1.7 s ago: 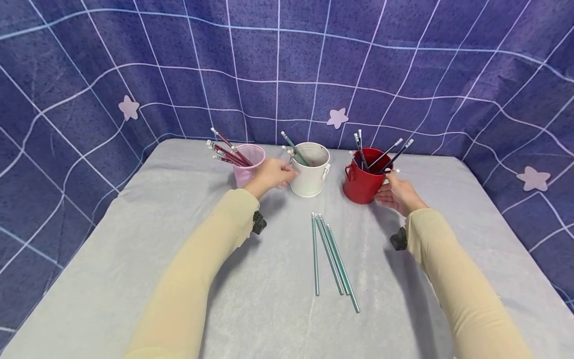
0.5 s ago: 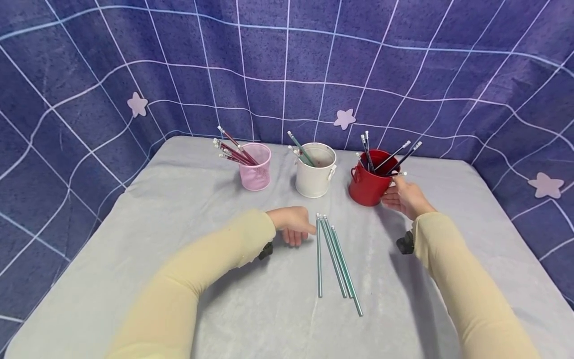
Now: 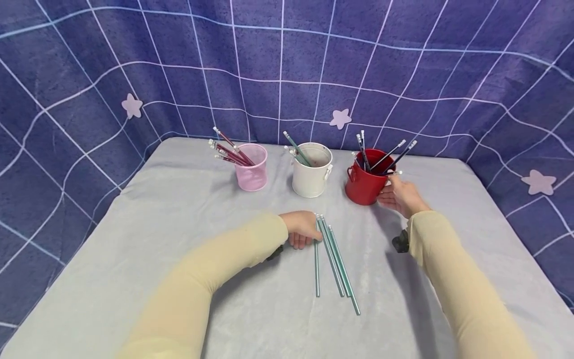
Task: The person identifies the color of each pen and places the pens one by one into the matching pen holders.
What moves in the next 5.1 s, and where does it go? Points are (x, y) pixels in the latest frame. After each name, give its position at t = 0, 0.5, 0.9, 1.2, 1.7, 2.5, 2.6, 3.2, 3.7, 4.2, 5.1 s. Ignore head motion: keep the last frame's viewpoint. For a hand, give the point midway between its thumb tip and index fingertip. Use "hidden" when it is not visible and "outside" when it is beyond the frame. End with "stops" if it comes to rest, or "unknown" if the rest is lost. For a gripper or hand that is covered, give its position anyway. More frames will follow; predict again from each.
teal pencil with white eraser: (317, 255) (318, 255) (317, 255) (314, 244) (319, 186) (312, 135) (307, 135) (305, 136) (305, 144) (305, 157) (298, 155)
left hand: (307, 242) (310, 245) (311, 245) (313, 235) (319, 182) (309, 134) (305, 131) (301, 135) (300, 148) (297, 159) (300, 225)

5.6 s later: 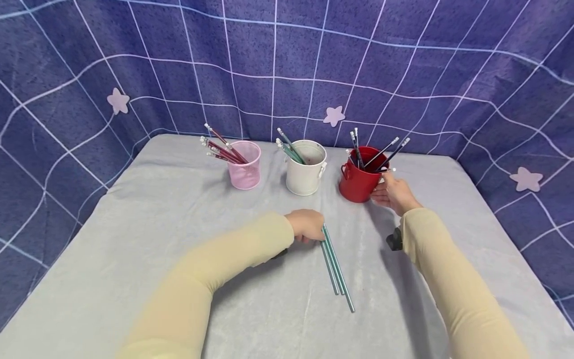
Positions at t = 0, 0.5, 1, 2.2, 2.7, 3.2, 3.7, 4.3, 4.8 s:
teal pencil with white eraser: (326, 253) (330, 257) (311, 256) (303, 137) (287, 85) (293, 106) (294, 139) (299, 152) (295, 152)
left hand: (311, 238) (318, 242) (311, 247) (293, 145) (284, 90) (289, 110) (288, 138) (293, 155) (285, 156)

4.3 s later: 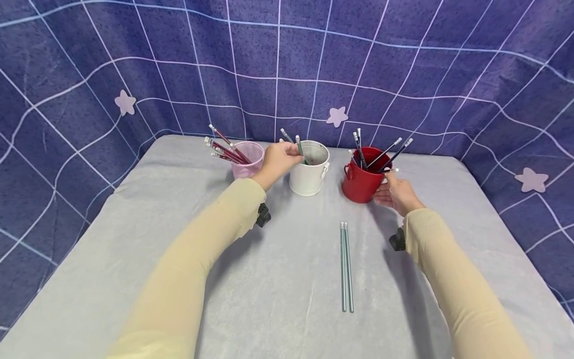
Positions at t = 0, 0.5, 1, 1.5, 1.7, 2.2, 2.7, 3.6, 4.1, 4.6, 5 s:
teal pencil with white eraser: (343, 266) (343, 266) (343, 266) (343, 266) (343, 266) (343, 266) (343, 266) (334, 266) (325, 264) (331, 220) (325, 186)
left hand: (296, 156) (288, 156) (287, 160) (289, 160) (290, 167) (320, 206) (332, 245) (329, 253) (329, 254) (333, 208) (321, 176)

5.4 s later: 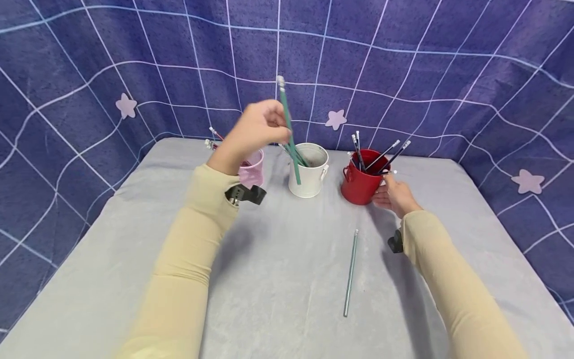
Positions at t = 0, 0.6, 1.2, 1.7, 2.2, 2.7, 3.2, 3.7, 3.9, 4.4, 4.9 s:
teal pencil with white eraser: (290, 131) (258, 108) (291, 129) (296, 138) (294, 146) (294, 150) stops
left hand: (284, 131) (253, 107) (283, 129) (286, 134) (284, 144) (286, 149) (286, 156) (285, 162) (285, 165) (298, 179) (349, 217)

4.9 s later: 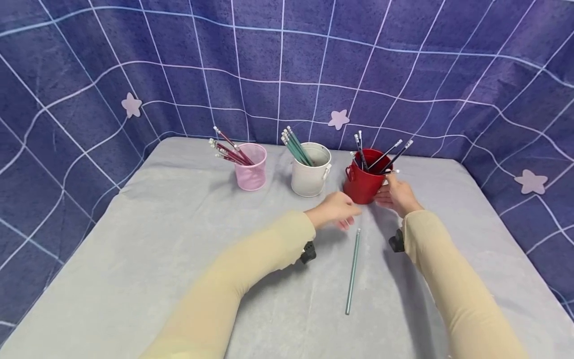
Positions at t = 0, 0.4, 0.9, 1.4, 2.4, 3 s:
teal pencil with white eraser: (353, 271) (353, 271) (353, 272) (343, 259) (306, 120) hidden
left hand: (352, 216) (352, 248) (347, 263) (341, 255) (310, 125) unknown

